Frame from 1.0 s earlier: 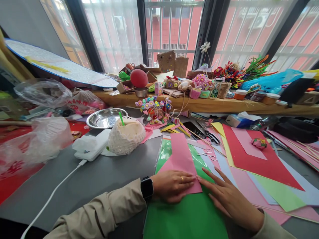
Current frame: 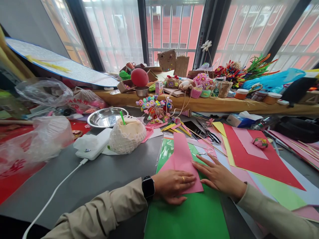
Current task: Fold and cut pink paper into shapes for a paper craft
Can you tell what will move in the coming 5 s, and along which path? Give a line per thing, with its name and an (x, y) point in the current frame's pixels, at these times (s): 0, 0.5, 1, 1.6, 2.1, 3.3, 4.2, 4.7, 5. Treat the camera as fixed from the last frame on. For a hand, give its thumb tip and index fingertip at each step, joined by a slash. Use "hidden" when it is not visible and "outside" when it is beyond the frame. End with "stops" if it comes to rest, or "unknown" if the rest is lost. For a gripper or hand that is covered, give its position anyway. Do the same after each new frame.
pink paper sheet: (181, 165) (181, 165) (181, 166) (180, 166) (180, 166) (180, 183) (179, 185) stops
left hand: (185, 200)/(197, 185) (186, 200)/(197, 185) (186, 201)/(198, 184) (186, 201)/(197, 185) (187, 200)/(196, 185) (188, 192)/(192, 165) unknown
right hand: (201, 182)/(192, 164) (199, 175)/(191, 160) (196, 169)/(189, 155) (190, 158)/(185, 147) (188, 154)/(184, 144) (188, 157)/(185, 145) (203, 194)/(193, 170) (213, 235)/(199, 194) (217, 234)/(205, 213)

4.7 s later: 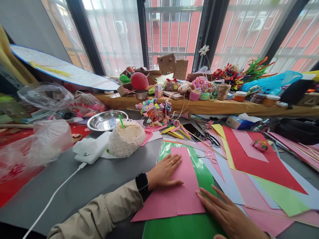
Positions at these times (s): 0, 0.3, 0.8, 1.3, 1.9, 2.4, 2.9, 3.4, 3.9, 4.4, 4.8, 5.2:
right hand: outside/(198, 198) outside/(204, 219) (207, 213)/(200, 182) (196, 191)/(192, 169) (189, 168)/(187, 155) (185, 160)/(185, 149) (192, 167)/(187, 157) (210, 192)/(193, 177) (222, 218)/(198, 198) (222, 223)/(200, 208) (224, 225)/(203, 213) (222, 227)/(205, 217)

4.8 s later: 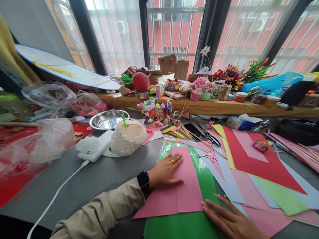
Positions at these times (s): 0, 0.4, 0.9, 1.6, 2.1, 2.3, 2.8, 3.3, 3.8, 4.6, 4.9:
pink paper sheet: (178, 189) (177, 188) (177, 187) (180, 189) (192, 182) (194, 181) (196, 177) (192, 182) (190, 184) (193, 181) (192, 181)
right hand: (223, 222)/(203, 210) (221, 224)/(205, 214) (204, 210)/(195, 192) (202, 188)/(199, 188) (223, 181)/(227, 190) (227, 180)/(228, 186) (227, 180)/(226, 185) (230, 185)/(222, 183) (227, 174)/(225, 172) (203, 143)/(201, 144) (207, 141)/(205, 141)

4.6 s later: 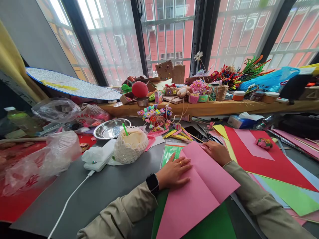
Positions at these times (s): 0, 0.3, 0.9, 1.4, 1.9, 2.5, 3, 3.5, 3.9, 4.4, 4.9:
pink paper sheet: (197, 185) (197, 185) (196, 186) (196, 187) (196, 187) (196, 189) (195, 190) stops
small patterned ruler: hidden (199, 132) (191, 160) (191, 164) (189, 169) (190, 171) (190, 171) (189, 171) (189, 171) hidden hidden
right hand: (205, 145)/(203, 146) (208, 143)/(206, 143) (203, 146)/(202, 146) (204, 151)/(205, 155) (205, 152)/(209, 156) (207, 154)/(210, 157) (208, 154)/(212, 158) (209, 158)/(215, 162) stops

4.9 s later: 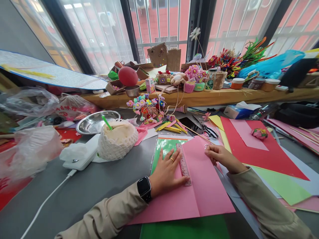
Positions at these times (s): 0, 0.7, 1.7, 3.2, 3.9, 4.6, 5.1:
right hand: (204, 152)/(209, 155) (204, 152)/(209, 156) (204, 152)/(208, 155) (204, 152)/(209, 156) (205, 152)/(208, 156) (194, 141)/(194, 143) (190, 143)/(189, 146)

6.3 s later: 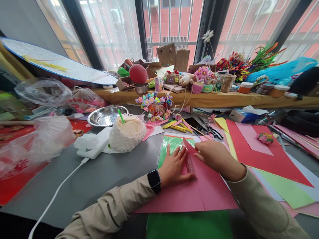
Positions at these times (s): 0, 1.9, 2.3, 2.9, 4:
pink paper sheet: (192, 186) (189, 188) (190, 187) (192, 167) (193, 166)
small patterned ruler: (189, 163) (186, 152) (187, 152) (186, 153) (190, 171)
left hand: (196, 177)/(191, 151) (195, 175)/(192, 151) (195, 177)/(191, 150) (190, 162)/(187, 142) (197, 188)/(191, 160)
right hand: (198, 153)/(199, 154) (207, 180)/(206, 192) (209, 174)/(210, 184) (208, 162)/(220, 168) (208, 162)/(219, 169)

